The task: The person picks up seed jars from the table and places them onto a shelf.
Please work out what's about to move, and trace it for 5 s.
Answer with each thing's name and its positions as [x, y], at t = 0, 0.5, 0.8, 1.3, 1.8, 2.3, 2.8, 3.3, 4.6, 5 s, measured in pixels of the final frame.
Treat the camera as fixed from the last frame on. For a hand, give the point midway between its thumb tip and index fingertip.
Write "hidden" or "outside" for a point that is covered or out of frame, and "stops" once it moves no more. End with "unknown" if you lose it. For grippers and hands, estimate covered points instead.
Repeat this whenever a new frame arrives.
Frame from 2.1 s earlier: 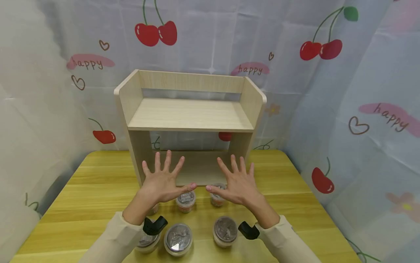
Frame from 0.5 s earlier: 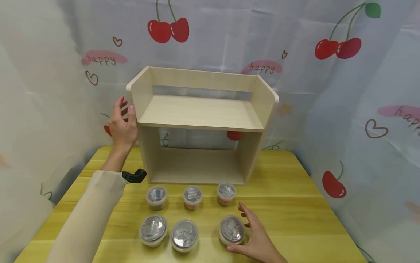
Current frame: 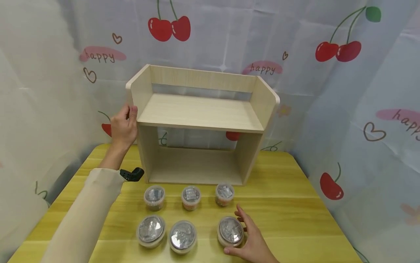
large seed jar with orange label: [230, 232] [230, 232] [231, 232] [230, 232] [231, 219] [231, 202] [236, 183] [240, 161] [244, 122] [241, 116]
right hand: [232, 226] [232, 228] [232, 229] [232, 229] [232, 216] [235, 199] [241, 181] [244, 158] [249, 117] [244, 110]

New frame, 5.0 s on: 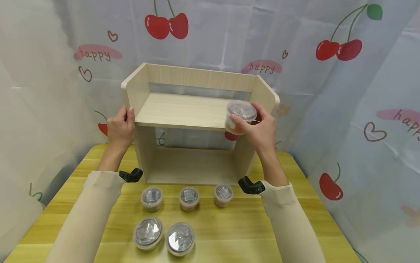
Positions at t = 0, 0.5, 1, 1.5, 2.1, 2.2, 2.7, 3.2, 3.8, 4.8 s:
right hand: [243, 110] [240, 105] [238, 104] [238, 104] [243, 102] [243, 102] [246, 101] [240, 124] [233, 152] [217, 175]

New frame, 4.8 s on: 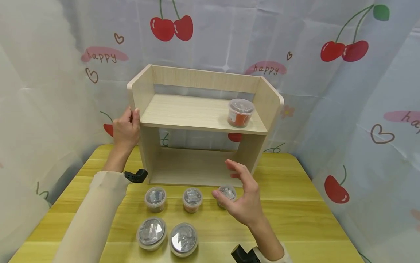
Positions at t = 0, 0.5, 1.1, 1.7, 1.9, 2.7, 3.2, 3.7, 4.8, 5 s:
right hand: [221, 176] [214, 184] [209, 194] [204, 205] [201, 208] [194, 219] [192, 222] [191, 225] [186, 238] [185, 238]

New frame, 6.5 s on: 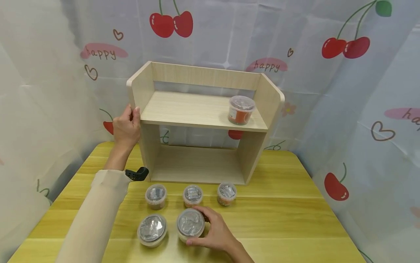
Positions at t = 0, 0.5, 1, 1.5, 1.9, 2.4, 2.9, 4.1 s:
large seed jar with yellow label: [190, 226] [195, 219] [199, 213] [202, 207] [205, 203] [207, 195] [210, 185] [212, 163]
right hand: [191, 223] [196, 216] [200, 211] [204, 205] [206, 201] [209, 192] [211, 183] [214, 158]

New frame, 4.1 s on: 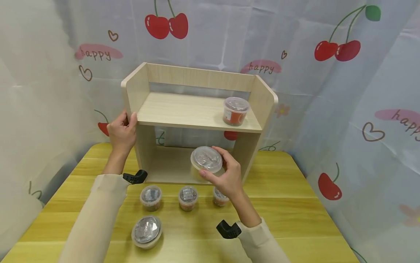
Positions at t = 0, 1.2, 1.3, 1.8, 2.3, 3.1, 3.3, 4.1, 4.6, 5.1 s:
large seed jar with yellow label: [206, 164] [205, 132] [205, 130] [202, 120] [201, 115] [197, 110] stops
right hand: [208, 158] [207, 126] [207, 124] [206, 114] [203, 109] [198, 103] [197, 103] [199, 101] [201, 108] [203, 112]

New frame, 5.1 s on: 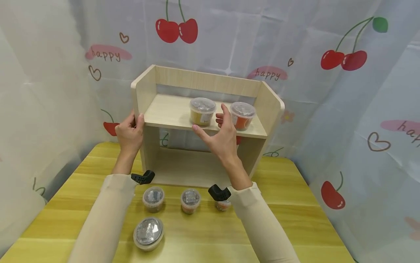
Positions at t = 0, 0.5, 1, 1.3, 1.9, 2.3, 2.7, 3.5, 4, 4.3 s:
right hand: [210, 115] [209, 126] [203, 136] [198, 144] [191, 160] [189, 168] [188, 175] [184, 185] [179, 192] [176, 196]

